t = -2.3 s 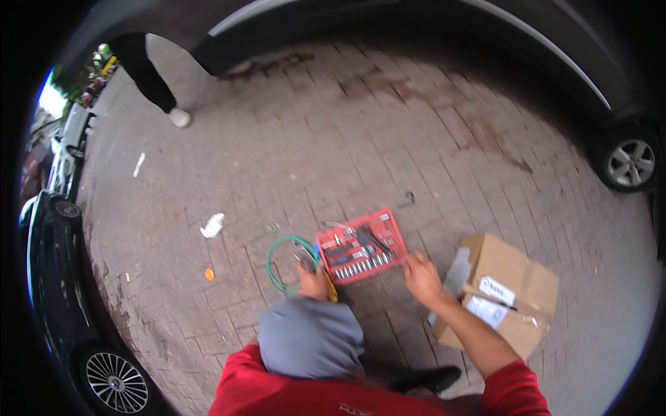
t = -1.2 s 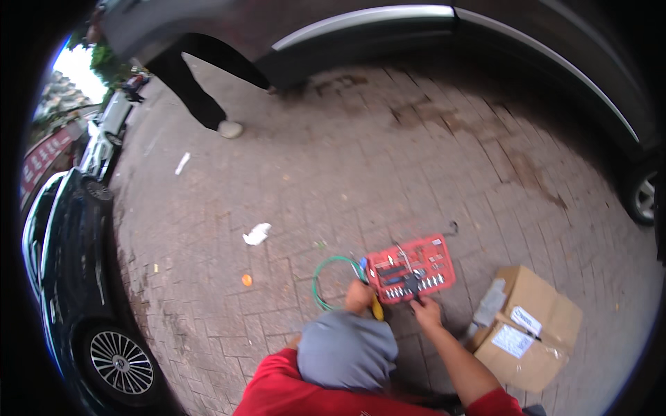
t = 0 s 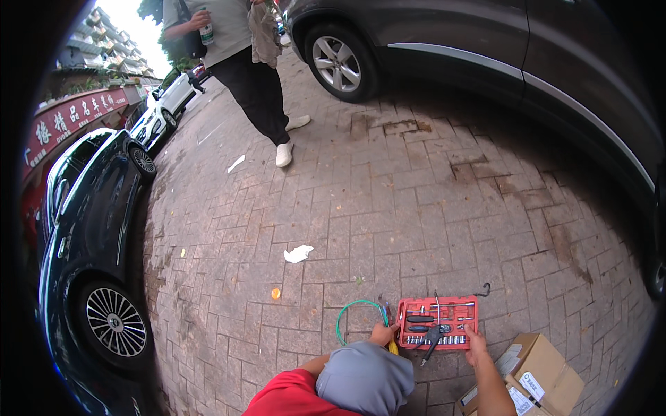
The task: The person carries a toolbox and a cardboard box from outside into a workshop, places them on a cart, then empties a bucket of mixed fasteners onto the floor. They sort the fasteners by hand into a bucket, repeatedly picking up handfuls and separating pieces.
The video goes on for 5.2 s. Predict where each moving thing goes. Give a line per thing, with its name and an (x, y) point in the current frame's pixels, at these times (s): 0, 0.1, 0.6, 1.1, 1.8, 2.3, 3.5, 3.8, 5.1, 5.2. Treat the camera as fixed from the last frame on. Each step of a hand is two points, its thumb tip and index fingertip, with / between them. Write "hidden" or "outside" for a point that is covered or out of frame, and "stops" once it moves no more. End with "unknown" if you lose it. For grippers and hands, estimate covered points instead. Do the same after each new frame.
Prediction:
red socket set tray: (437, 322) (440, 324) (456, 315) (465, 361) (457, 355) (450, 350) (450, 336) (455, 289) (125, 263) (80, 242)
cardboard box with white labels: (533, 383) (533, 383) (533, 383) (533, 383) (533, 383) (533, 383) (497, 376) (497, 339) (452, 242) (391, 224)
bunch of yellow-handled tools and green wire: (388, 331) (389, 328) (376, 306) (412, 338) (412, 327) (405, 338) (393, 341) (390, 319) (182, 363) (143, 365)
black-handled pliers: (433, 337) (433, 337) (440, 336) (461, 379) (460, 359) (453, 355) (449, 327) (432, 287) (181, 295) (141, 294)
left hand: (398, 323)/(392, 327) (397, 322)/(394, 326) (390, 294)/(390, 303) (429, 349)/(437, 342) (428, 350)/(440, 337) (429, 343)/(434, 327) (414, 320)/(419, 308) (405, 285)/(411, 285) (164, 319)/(179, 316) (127, 318)/(144, 317)
right hand: (467, 324)/(464, 323) (467, 328)/(466, 326) (472, 328)/(472, 320) (484, 339)/(482, 328) (469, 356)/(477, 369) (461, 358)/(467, 363) (528, 412)/(542, 401) (536, 360)/(544, 356) (548, 154)/(550, 187) (499, 107)/(507, 145)

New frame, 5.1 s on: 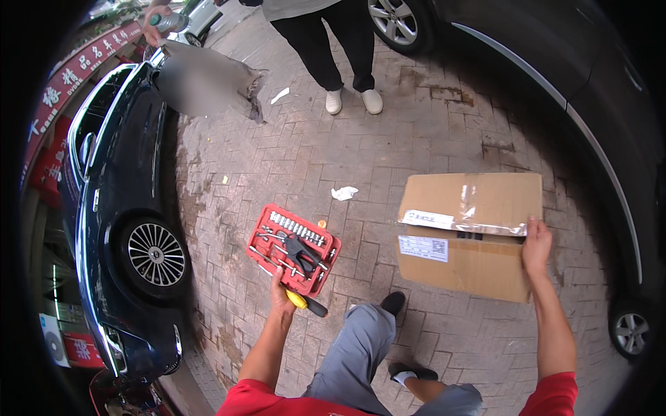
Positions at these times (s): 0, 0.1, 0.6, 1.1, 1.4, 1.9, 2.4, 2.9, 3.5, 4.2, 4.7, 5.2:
red socket set tray: (292, 250) (265, 253) (143, 295) (102, 279) (108, 260) (111, 177) (128, 113) (153, 76) (178, 41) (188, 33) stops
cardboard box with white labels: (468, 235) (439, 220) (206, 142) (144, 95) (148, 113) (151, 83) (164, 45) (186, 26) (214, 6) (215, 9) (205, 13) (198, 19)
bunch of yellow-handled tools and green wire: (292, 295) (266, 305) (146, 357) (107, 326) (108, 288) (108, 186) (126, 116) (150, 80) (176, 45) (186, 35) stops
black-handled pliers: (298, 250) (272, 257) (149, 306) (106, 280) (112, 257) (115, 175) (130, 112) (155, 76) (179, 42) (190, 32) stops
grey rag: (210, 83) (210, 83) (210, 83) (173, 120) (172, 129) (165, 90) (171, 50) (192, 29) (220, 6) (219, 7) (205, 12) (198, 19)
left hand: (279, 267)/(287, 261) (250, 274)/(260, 268) (130, 323)/(142, 315) (93, 301)/(105, 297) (101, 277)/(109, 276) (105, 184)/(109, 186) (122, 116)/(127, 118) (148, 78)/(152, 80) (175, 42)/(178, 44) (185, 34)/(186, 35) stops
right hand: (533, 217)/(528, 231) (514, 195)/(509, 212) (280, 79)/(283, 100) (212, 23)/(209, 38) (190, 51)/(189, 62) (178, 47)/(177, 54) (186, 21)/(184, 26) (200, 11)/(200, 14) outside outside/(223, 1) (214, 4)/(214, 5) (206, 11)/(206, 13)

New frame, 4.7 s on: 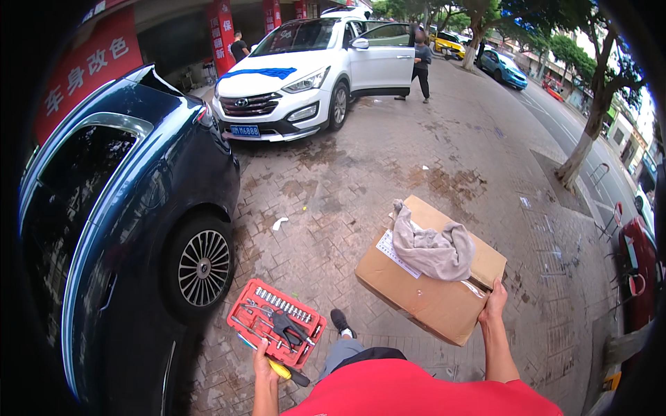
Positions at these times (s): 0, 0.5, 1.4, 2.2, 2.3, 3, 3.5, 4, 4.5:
red socket set tray: (277, 323) (285, 161) (252, 118) (232, 95) (233, 97) (202, 102) (194, 107) stops
cardboard box with white labels: (431, 271) (375, 146) (274, 87) (239, 76) (242, 80) (223, 97) (213, 107) (194, 114) (196, 116)
bunch of yellow-handled tools and green wire: (276, 366) (279, 181) (250, 128) (234, 99) (235, 101) (202, 104) (192, 108) (187, 105) (194, 99)
black-handled pliers: (286, 328) (290, 164) (257, 117) (236, 94) (237, 96) (205, 102) (197, 105) (189, 105) (194, 101)
grey rag: (432, 248) (358, 96) (253, 63) (233, 48) (235, 51) (212, 72) (192, 88) (176, 97) (176, 97)
left hand: (266, 342)/(267, 334) (276, 166)/(275, 166) (248, 121)/(248, 123) (232, 96)/(230, 99) (230, 97)/(228, 100) (200, 102)/(198, 104) (192, 107)/(192, 109) (185, 106)/(184, 110) (190, 101)/(190, 106)
right hand: (499, 277)/(488, 274) (417, 134)/(410, 135) (294, 68)/(292, 70) (255, 57)/(253, 61) (256, 60)/(254, 64) (234, 83)/(233, 85) (214, 94)/(215, 96) (199, 100)/(200, 102) (195, 104)/(197, 106)

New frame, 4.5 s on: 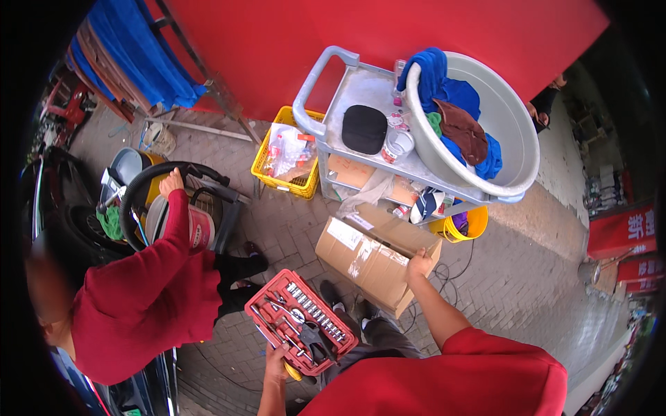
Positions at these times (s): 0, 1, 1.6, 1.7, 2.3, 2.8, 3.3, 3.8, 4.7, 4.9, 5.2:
red socket set tray: (302, 322) (290, 265) (268, 336) (270, 337) (286, 318) (295, 305) (297, 292) (294, 274) (289, 263) (297, 254) (376, 257)
cardboard box with white labels: (377, 257) (442, 271) (294, 238) (288, 234) (267, 167) (273, 166) (273, 157) stops
bunch of yellow-handled tools and green wire: (291, 370) (270, 314) (274, 386) (278, 386) (300, 361) (300, 338) (303, 327) (295, 314) (291, 312) (290, 306) (347, 291)
black-handled pliers: (314, 340) (302, 285) (288, 352) (291, 351) (307, 328) (312, 317) (316, 308) (312, 291) (310, 277) (317, 270) (389, 278)
grey rag: (369, 191) (369, 191) (369, 191) (369, 191) (369, 191) (369, 191) (369, 191) (354, 186) hidden hidden hidden
left hand: (286, 344)/(283, 327) (271, 288)/(272, 271) (261, 363)/(256, 343) (265, 365)/(257, 346) (283, 342)/(278, 331) (286, 324)/(282, 317) (287, 312)/(283, 306) (284, 294)/(282, 288) (282, 285)/(281, 278) (291, 278)/(288, 267) (363, 276)/(357, 262)
right hand: (422, 245)/(416, 250) (496, 278)/(485, 282) (295, 209)/(304, 216) (285, 203)/(295, 209) (313, 203)/(313, 187) (293, 162)/(309, 155) (380, 223)/(391, 219) (396, 195)/(400, 201) (384, 185)/(382, 189) (357, 227)/(349, 235) (394, 251)/(392, 247)

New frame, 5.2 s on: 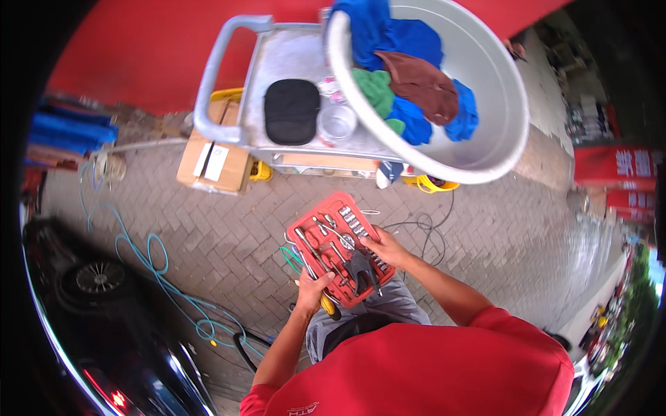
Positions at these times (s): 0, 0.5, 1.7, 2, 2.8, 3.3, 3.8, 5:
red socket set tray: (341, 249) (476, 242) (603, 162) (609, 137) (597, 65) (579, 31) outside outside
bunch of yellow-handled tools and green wire: (318, 292) (440, 236) hidden hidden hidden (544, 36) outside outside
black-handled pliers: (360, 268) (474, 265) (601, 164) (608, 139) (597, 67) (582, 36) (557, 1) outside
left hand: (331, 273)/(322, 258) (454, 241)/(453, 234) (587, 140)/(585, 139) (596, 132)/(595, 132) (558, 41)/(558, 41) (546, 41)/(548, 41) outside outside
right hand: (359, 238)/(357, 231) (490, 251)/(483, 247) (607, 170)/(603, 168) (613, 144)/(608, 144) (602, 71)/(599, 71) (585, 35)/(582, 35) (559, 0)/outside outside

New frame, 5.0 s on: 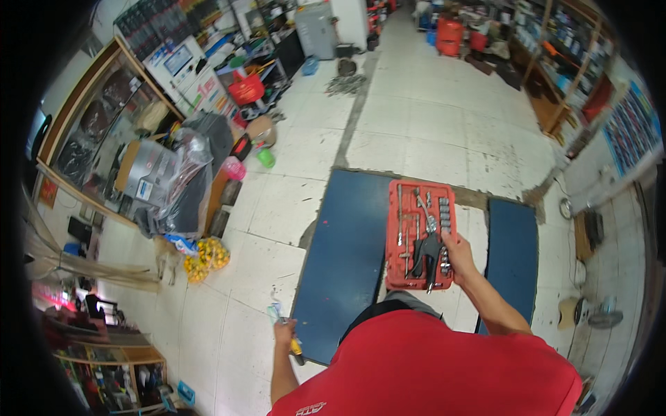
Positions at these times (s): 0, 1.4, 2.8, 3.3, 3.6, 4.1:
red socket set tray: (420, 235) (295, 53) (268, 54) (266, 52) (269, 52) (271, 50)
bunch of yellow-handled tools and green wire: (289, 335) (247, 102) (239, 94) (230, 105) (229, 105) (232, 95)
black-handled pliers: (428, 254) (301, 55) (275, 51) (268, 53) (270, 53) (273, 51)
black device with green cloth: hidden (248, 69) (248, 69) (243, 86) (243, 86) (247, 74)
left hand: (297, 322)/(293, 324) (251, 98)/(250, 100) (249, 89)/(241, 96) (237, 102)/(231, 109) (236, 102)/(233, 107) (239, 93)/(237, 96)
right hand: (442, 233)/(436, 234) (302, 46)/(302, 51) (272, 48)/(273, 52) (270, 48)/(271, 53) (273, 48)/(274, 53) (276, 46)/(278, 51)

